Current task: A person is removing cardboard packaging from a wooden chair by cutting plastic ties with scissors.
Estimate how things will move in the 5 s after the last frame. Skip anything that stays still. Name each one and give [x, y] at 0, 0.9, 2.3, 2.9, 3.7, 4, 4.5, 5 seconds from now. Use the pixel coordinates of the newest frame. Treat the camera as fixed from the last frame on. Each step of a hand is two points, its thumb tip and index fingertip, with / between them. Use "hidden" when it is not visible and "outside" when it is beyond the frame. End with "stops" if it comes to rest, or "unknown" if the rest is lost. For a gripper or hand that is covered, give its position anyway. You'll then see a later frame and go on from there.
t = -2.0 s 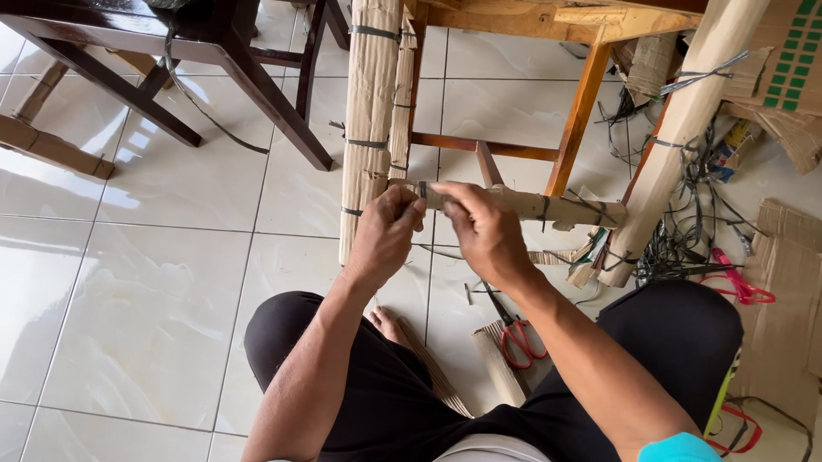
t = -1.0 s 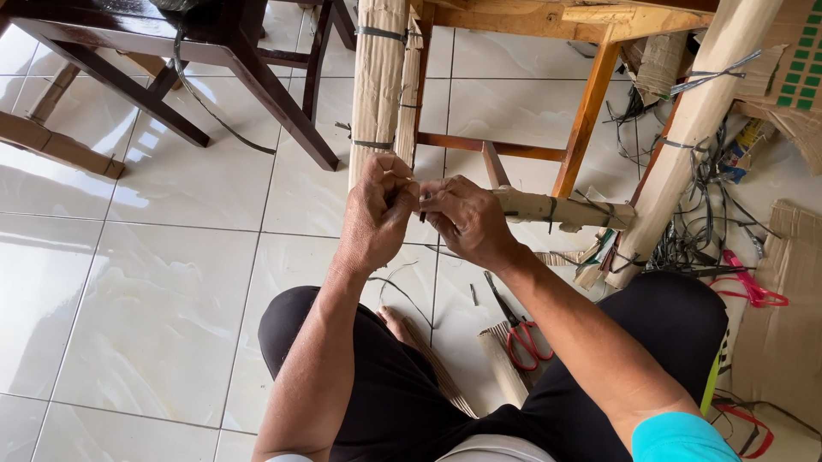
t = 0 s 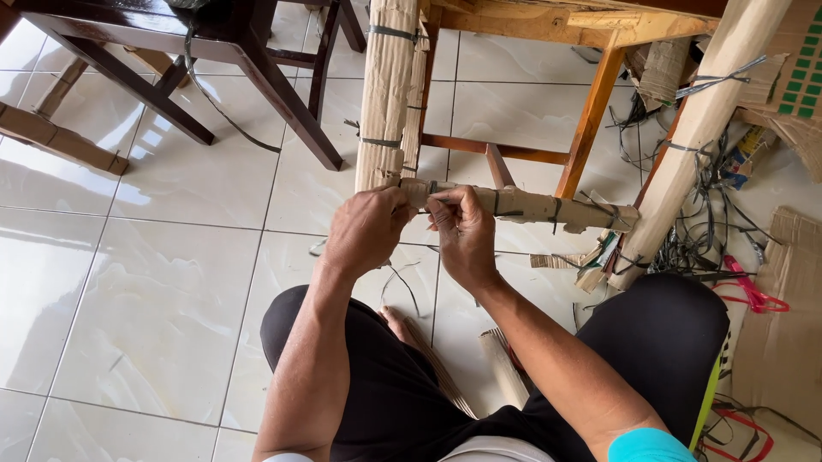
length of black plastic string: [419, 212] [422, 221] [427, 206] [428, 202] [413, 154] [400, 150] [399, 145] [414, 153]
left hand: [408, 210]/[411, 212] [430, 200]/[429, 210] [419, 188]/[435, 173] [421, 165]/[440, 153] [432, 184]/[435, 184] [424, 183]/[430, 184] [428, 179]/[433, 182] [434, 189]/[441, 192]
right hand: [432, 201]/[433, 201] [424, 219]/[424, 221] [432, 218]/[432, 213] [431, 228]/[435, 229] [445, 201]/[436, 211] [455, 176]/[442, 184] [448, 210]/[436, 220] [452, 212]/[450, 218]

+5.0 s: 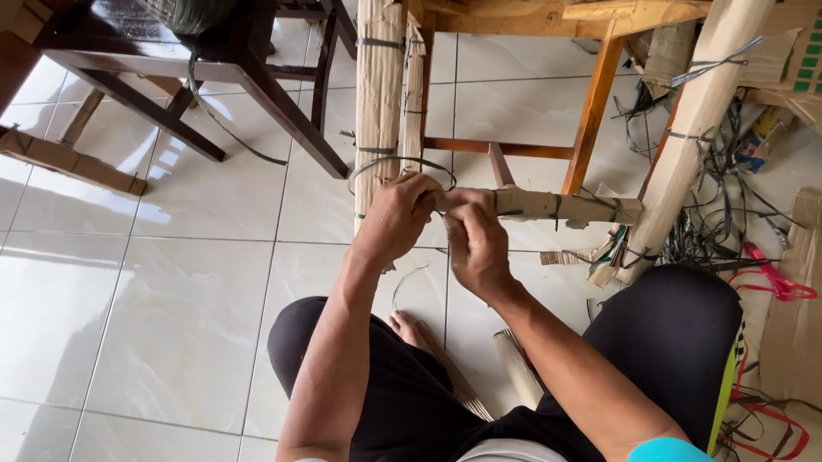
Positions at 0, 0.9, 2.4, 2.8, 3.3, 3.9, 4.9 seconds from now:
red-handled scissors: [531, 330] [531, 330] [531, 330] [531, 330] [531, 330] [527, 318] [498, 285]
length of black plastic string: [408, 159] [421, 164] [442, 209] [451, 255] [443, 290] [461, 295] [416, 255]
left hand: [432, 193]/[439, 195] [422, 204]/[411, 177] [408, 198]/[407, 197] [419, 200]/[418, 194] [425, 204]/[431, 211] [448, 218]/[440, 190] [414, 225]/[414, 228]
right hand: [449, 214]/[448, 220] [431, 206]/[426, 197] [462, 235]/[457, 235] [425, 282]/[426, 280] [443, 364]/[414, 347] [535, 341]/[542, 328] [470, 292]/[451, 286]

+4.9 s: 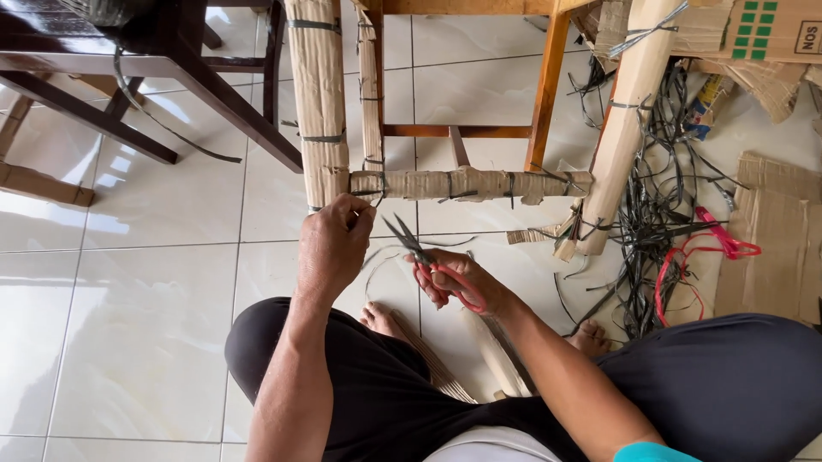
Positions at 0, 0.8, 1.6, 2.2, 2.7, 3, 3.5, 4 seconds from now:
orange-brown wooden chair: [470, 67] [470, 67] [470, 67] [470, 67] outside outside outside outside
red-handled scissors: [432, 263] [415, 234] [508, 302] [523, 311] stops
length of black plastic string: [375, 244] [377, 216] [425, 262] [421, 251] stops
left hand: [370, 212]/[371, 216] [369, 220]/[373, 223] [422, 250]/[423, 249] [358, 170]/[355, 153] [351, 156]/[312, 163] [360, 157]/[312, 155] [351, 155]/[317, 160] [350, 160]/[328, 177]
right hand: [430, 275]/[413, 271] [418, 247]/[400, 238] [493, 307]/[503, 299] [555, 247]/[547, 245] [627, 136]/[611, 144] [601, 144]/[601, 142] [603, 120]/[610, 118] outside/[642, 24]

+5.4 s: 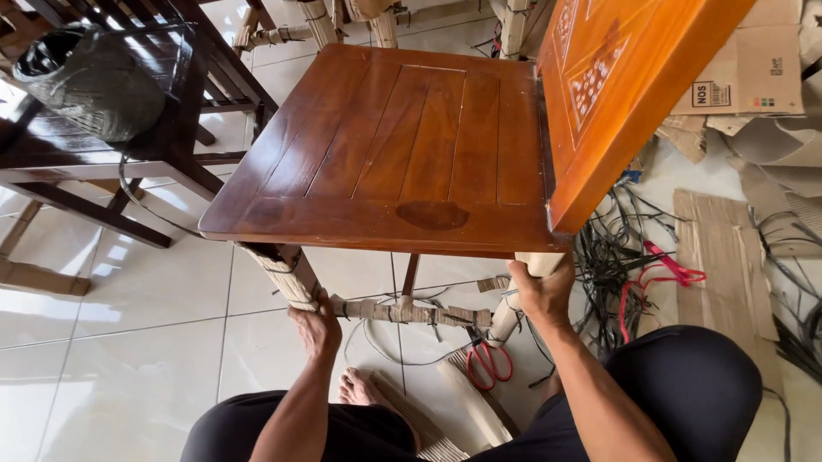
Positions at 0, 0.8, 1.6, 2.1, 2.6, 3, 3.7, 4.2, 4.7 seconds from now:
orange-brown wooden chair: [443, 154] [511, 137] [492, 157] [470, 166] [475, 174] [462, 155] [433, 171] [413, 160] [419, 151]
left hand: [323, 293]/[299, 306] [367, 238]/[334, 245] [415, 247]/[423, 240] [481, 316]/[455, 267] [469, 309]/[440, 265] [471, 310]/[442, 267] [313, 247]/[345, 236] [260, 191]/[315, 189] [349, 238]/[324, 252]
right hand: [511, 262]/[535, 236] [538, 259]/[567, 243] [469, 289]/[499, 263] [469, 287]/[472, 278] [567, 225]/[569, 212] [550, 161]/[558, 163] [563, 198]/[600, 214] [546, 190]/[578, 180] [541, 196]/[542, 224]

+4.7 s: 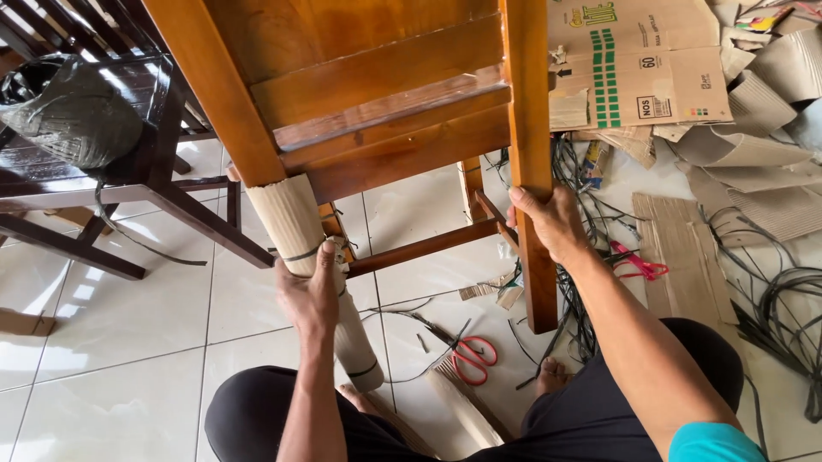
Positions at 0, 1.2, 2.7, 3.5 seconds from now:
orange-brown wooden chair: [392, 141] [401, 115] [409, 104] [429, 123]
left hand: [331, 239]/[307, 257] [318, 185]/[298, 186] [338, 132]/[326, 137] [352, 149]/[309, 124]
right hand: [507, 188]/[511, 215] [495, 132]/[496, 170] [482, 92]/[492, 112] [503, 148]/[526, 152]

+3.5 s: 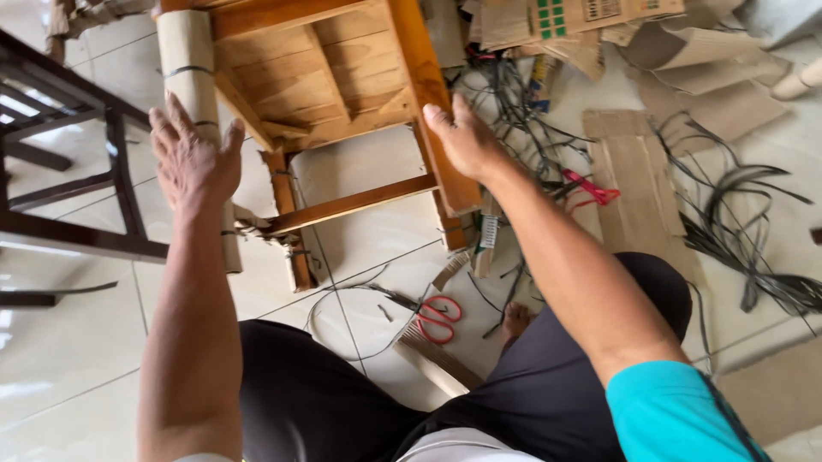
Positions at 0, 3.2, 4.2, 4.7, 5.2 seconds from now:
orange-brown wooden chair: [327, 77] [442, 103] [305, 55] stops
corrugated cardboard sheet: hidden outside [430, 82] [416, 99] [419, 94]
left hand: [238, 125]/[168, 100] [460, 134]/[451, 100] [413, 108]/[423, 107] [407, 140]/[410, 151] [407, 137]/[417, 146]
right hand: [424, 101]/[456, 96] [820, 365]/outside [448, 203]/[428, 187] [456, 173]/[457, 124] [462, 152]/[459, 126]

